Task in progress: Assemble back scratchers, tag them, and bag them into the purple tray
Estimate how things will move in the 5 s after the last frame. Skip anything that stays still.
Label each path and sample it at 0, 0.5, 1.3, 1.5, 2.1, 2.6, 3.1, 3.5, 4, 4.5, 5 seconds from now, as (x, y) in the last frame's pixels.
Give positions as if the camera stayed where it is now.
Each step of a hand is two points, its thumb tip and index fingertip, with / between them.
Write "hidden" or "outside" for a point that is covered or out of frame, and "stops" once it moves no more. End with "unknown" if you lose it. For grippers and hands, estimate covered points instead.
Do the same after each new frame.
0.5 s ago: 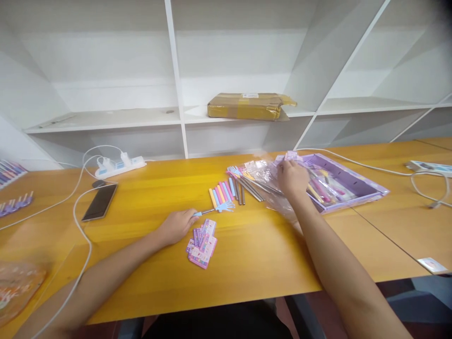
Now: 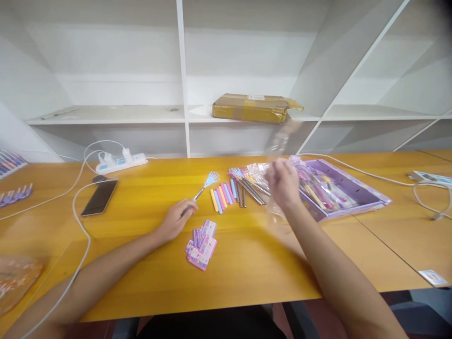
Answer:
blue hand-shaped back scratcher: (198, 194) (207, 206) (248, 187) (219, 203) (218, 204) (210, 211) (197, 201) (187, 204) (184, 203) (181, 200) (181, 198)
long clear plastic sleeve: (278, 165) (200, 206) (164, 193) (150, 191) (156, 191) (163, 192) (160, 190) (173, 196) (175, 197) stops
left hand: (193, 208)/(197, 210) (206, 225)/(205, 228) (181, 201)/(182, 203) (173, 194)/(178, 200) (176, 193)/(179, 199) (195, 209)/(195, 205) (177, 192)/(180, 196) (193, 206)/(195, 207) (194, 207)/(197, 210) (202, 223)/(204, 224) (198, 212)/(199, 214)
right hand: (277, 160)/(277, 167) (215, 203)/(216, 205) (249, 183)/(241, 191) (222, 204)/(221, 206) (219, 204)/(221, 208) (212, 211)/(214, 214) (217, 207)/(221, 215) (207, 217)/(212, 223) (209, 223)/(211, 215) (204, 238)/(203, 214) (205, 228)/(202, 226)

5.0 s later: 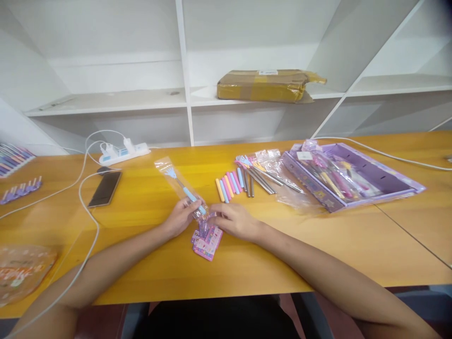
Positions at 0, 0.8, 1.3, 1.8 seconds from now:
left hand: (203, 203)/(204, 204) (209, 216)/(212, 213) (211, 221)/(213, 219) (211, 223)/(213, 219)
right hand: (210, 219)/(207, 217) (210, 217)/(210, 209) (208, 216)/(220, 220) (208, 217)/(220, 224)

